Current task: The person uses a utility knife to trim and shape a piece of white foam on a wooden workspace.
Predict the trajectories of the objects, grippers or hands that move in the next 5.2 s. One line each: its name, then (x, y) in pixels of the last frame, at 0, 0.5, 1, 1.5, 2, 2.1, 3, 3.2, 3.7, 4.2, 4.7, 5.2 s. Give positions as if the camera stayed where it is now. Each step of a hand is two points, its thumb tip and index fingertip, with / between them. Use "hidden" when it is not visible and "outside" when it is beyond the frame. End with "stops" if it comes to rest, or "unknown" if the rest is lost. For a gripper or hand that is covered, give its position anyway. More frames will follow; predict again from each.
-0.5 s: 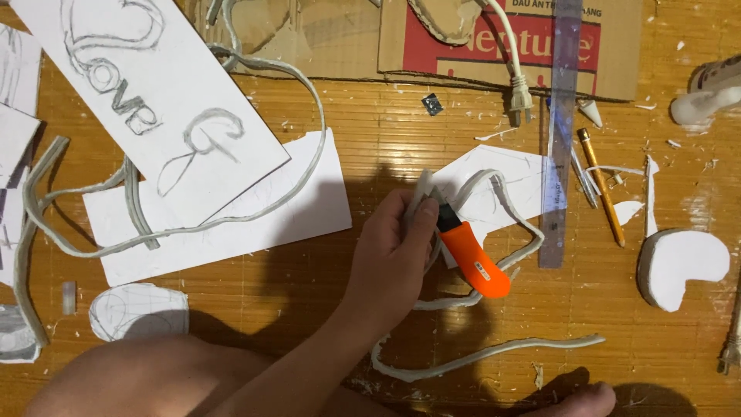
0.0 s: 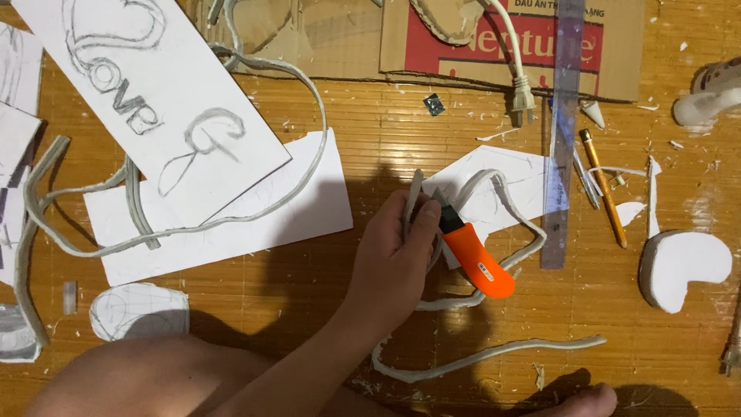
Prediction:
orange utility knife: (470, 253) (474, 253) (504, 223) (512, 219) (512, 232) (514, 232) (516, 229) (521, 227) (527, 223) (511, 229) (521, 226) (527, 221)
left hand: (427, 204)/(444, 217) (436, 203)/(449, 223) (425, 193)/(441, 207) (441, 202)/(469, 191) (456, 215)/(479, 182) (459, 210)/(484, 183) (458, 210)/(474, 185) (459, 207)/(474, 187) (456, 215)/(482, 193) (455, 218)/(482, 196) (459, 217)/(480, 202) (465, 220)/(487, 214)

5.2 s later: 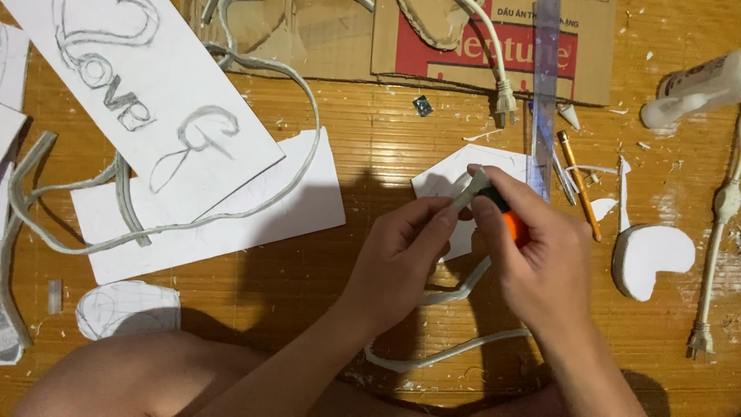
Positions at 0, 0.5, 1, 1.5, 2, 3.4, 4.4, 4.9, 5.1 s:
orange utility knife: (508, 222) (503, 226) (504, 225) (499, 226) (495, 225) (572, 261) (547, 255) (536, 249) (531, 237)
long white foam strip: (452, 295) (449, 295) (449, 294) (449, 298) (451, 302) (507, 241) (468, 288) (418, 286) (417, 290)
left hand: (450, 221)/(470, 216) (446, 216)/(466, 211) (447, 219)/(466, 214) (449, 220)/(467, 215) (447, 222)/(461, 226) (476, 254)/(480, 253) (457, 229)/(458, 213) (433, 194)/(469, 214) (427, 197)/(462, 213)
right hand: (481, 209)/(481, 169) (469, 211)/(473, 161) (472, 209)/(473, 166) (472, 209)/(465, 170) (468, 215)/(455, 177) (603, 201)/(584, 200) (557, 220)/(526, 181) (568, 187)/(508, 164) (523, 221)/(489, 182)

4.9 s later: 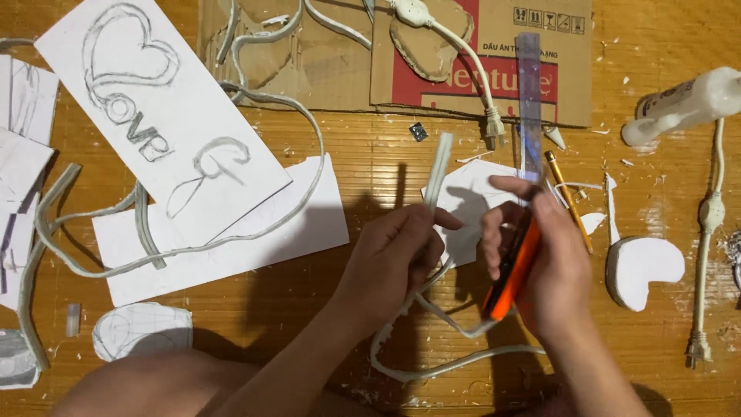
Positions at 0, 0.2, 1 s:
orange utility knife: (519, 257) (513, 246) (498, 237)
left hand: (424, 211)/(458, 228) (419, 213)/(451, 227) (434, 225)/(453, 222)
right hand: (541, 201)/(490, 182) (504, 232)/(474, 199) (478, 237)/(469, 210)

